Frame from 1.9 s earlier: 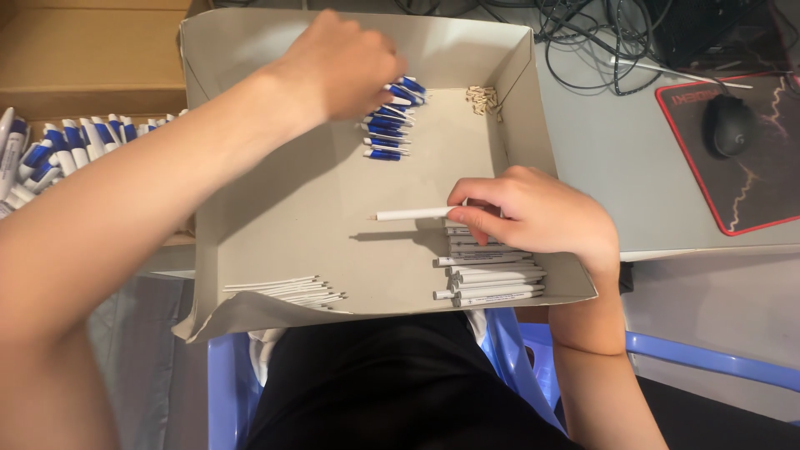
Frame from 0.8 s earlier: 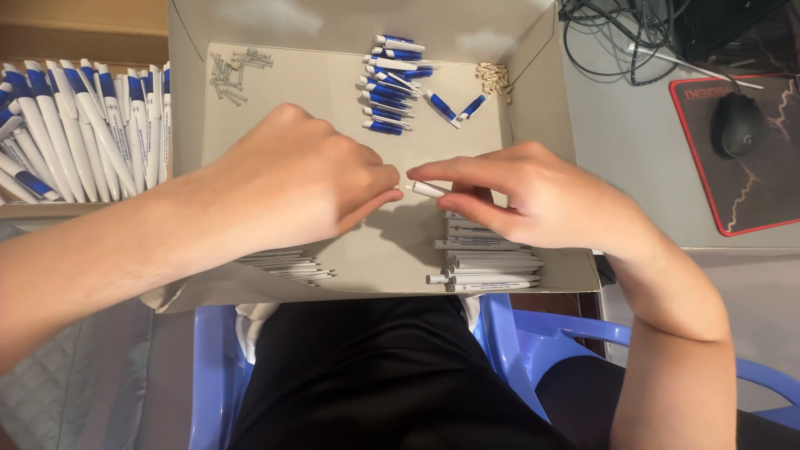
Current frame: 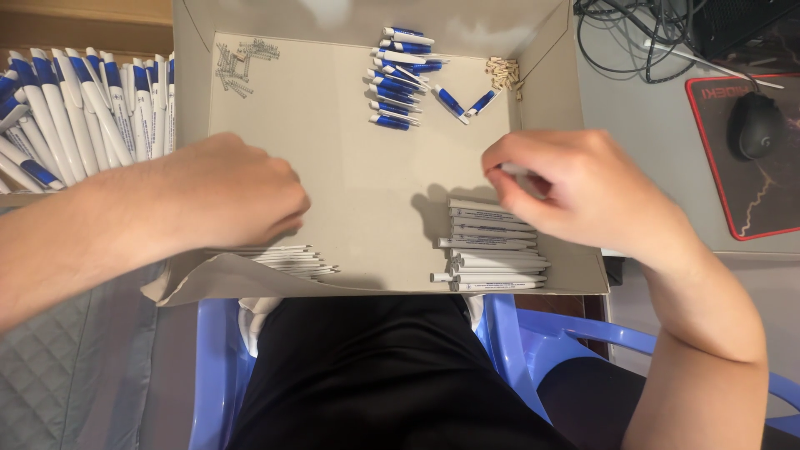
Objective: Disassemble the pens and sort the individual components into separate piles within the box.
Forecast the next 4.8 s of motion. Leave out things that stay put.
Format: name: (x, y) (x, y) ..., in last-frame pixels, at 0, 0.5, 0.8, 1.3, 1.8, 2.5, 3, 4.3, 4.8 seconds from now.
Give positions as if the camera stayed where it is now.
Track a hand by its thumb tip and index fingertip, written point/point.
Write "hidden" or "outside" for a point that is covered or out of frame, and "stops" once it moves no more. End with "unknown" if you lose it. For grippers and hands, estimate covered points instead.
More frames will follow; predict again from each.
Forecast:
white pen barrel: (522, 174) (597, 143) (605, 145) (601, 152) (599, 156) (596, 159) (595, 159) (589, 155) (584, 160)
left hand: (296, 208)/(252, 222) (472, 71)/(454, 66) (474, 79)/(474, 83) (504, 52)/(490, 45) (497, 68)/(485, 62) (464, 97)/(498, 88) (462, 93)/(466, 95) unknown
right hand: (500, 172)/(495, 180) (565, 136)/(561, 150) (577, 141)/(571, 154) (573, 149)/(567, 158) (573, 154)/(566, 163) (570, 158)/(564, 166) (571, 157)/(564, 168) (565, 158)/(557, 165) (560, 161)/(553, 169)

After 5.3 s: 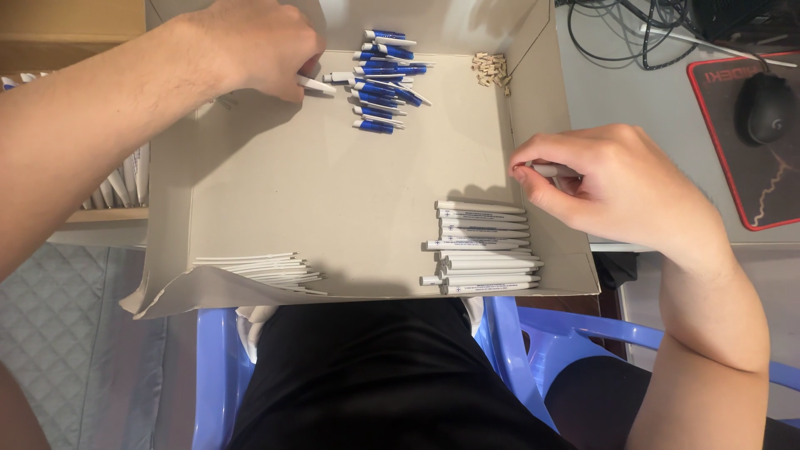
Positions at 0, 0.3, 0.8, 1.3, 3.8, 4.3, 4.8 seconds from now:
blue pen cap with white clip: (314, 85) (319, 111) (319, 111) (319, 111) hidden hidden hidden
left hand: (287, 87)/(294, 78) (294, 76)/(300, 77) (374, 44)/(375, 36) (382, 40)/(378, 44) (368, 27)/(353, 35) (467, 27)/(476, 49) (459, 173)/(437, 140)
right hand: (529, 172)/(524, 181) (531, 173)/(524, 183) (529, 172)/(523, 180) (531, 173)/(526, 180) (529, 169)/(525, 178) (520, 171)/(522, 189) (497, 172)/(558, 197)

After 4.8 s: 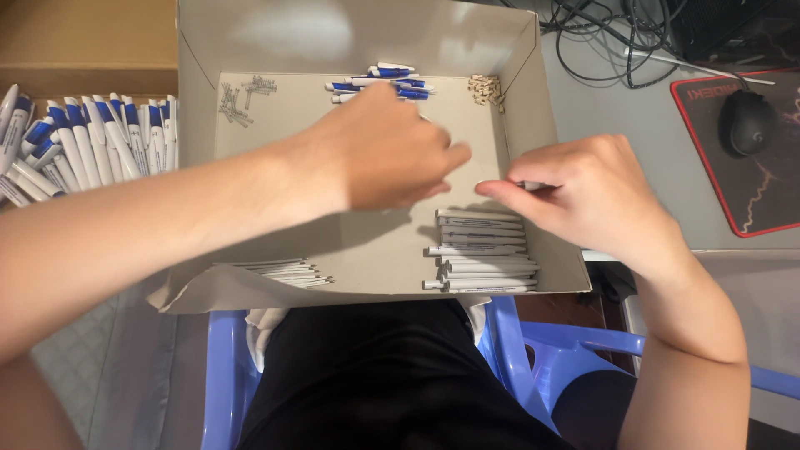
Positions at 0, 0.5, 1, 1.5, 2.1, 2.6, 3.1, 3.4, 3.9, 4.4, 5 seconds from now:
white pen barrel: (538, 186) (511, 203) (498, 218) (479, 217) (458, 218) (443, 204) (448, 204) (456, 211) (453, 216) hidden hidden
thin white ink refill: hidden (455, 209) (409, 215) (299, 227) hidden hidden hidden hidden hidden hidden hidden
left hand: (449, 190)/(429, 160) (374, 195)/(384, 214) (296, 195)/(297, 228) (262, 218)/(210, 239) (218, 229)/(229, 234) (392, 216)/(391, 230) (383, 198)/(380, 215) (317, 144)/(313, 155) (185, 63)/(203, 84) (211, 51)/(221, 56) (69, 102)/(120, 96)
right hand: (482, 187)/(539, 210) (435, 230)/(523, 218) (429, 235)/(508, 233) (443, 217)/(520, 219) (454, 191)/(431, 170) (419, 202)/(408, 196) (419, 203)/(411, 195) (436, 212)/(418, 203) (466, 248)/(451, 244) (461, 257)/(447, 247) (452, 253)/(452, 242)

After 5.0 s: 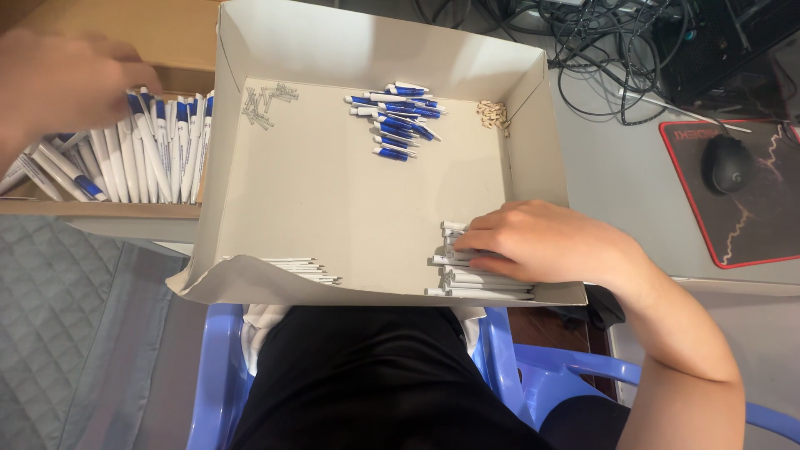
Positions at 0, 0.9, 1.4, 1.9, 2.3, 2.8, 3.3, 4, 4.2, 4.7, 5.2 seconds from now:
complete blue and white pen: hidden (137, 138) (236, 165) (391, 208) (409, 208) (416, 205) (419, 209) (419, 214) stops
left hand: (105, 92)/(153, 91) (108, 100)/(122, 84) unknown
right hand: (468, 265)/(467, 254) (475, 262)/(470, 254) (469, 237)/(460, 218) (465, 224)/(450, 206) (462, 224)/(452, 202) (467, 203)/(458, 205) (468, 196)/(469, 216) (468, 200)/(466, 215) (467, 205)/(467, 218) stops

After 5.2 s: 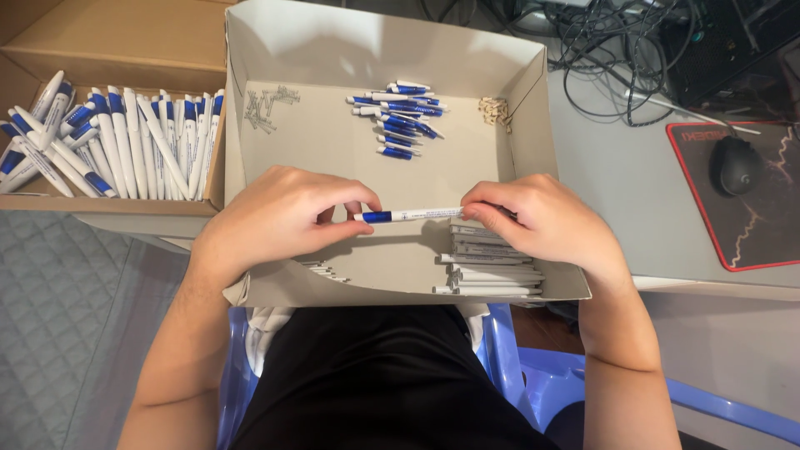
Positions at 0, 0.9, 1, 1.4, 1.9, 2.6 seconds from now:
left hand: (368, 229)/(372, 214) (361, 216)/(367, 211) (360, 214)/(366, 215) (363, 221)/(377, 197) (359, 211)/(364, 219) (360, 215)/(361, 221)

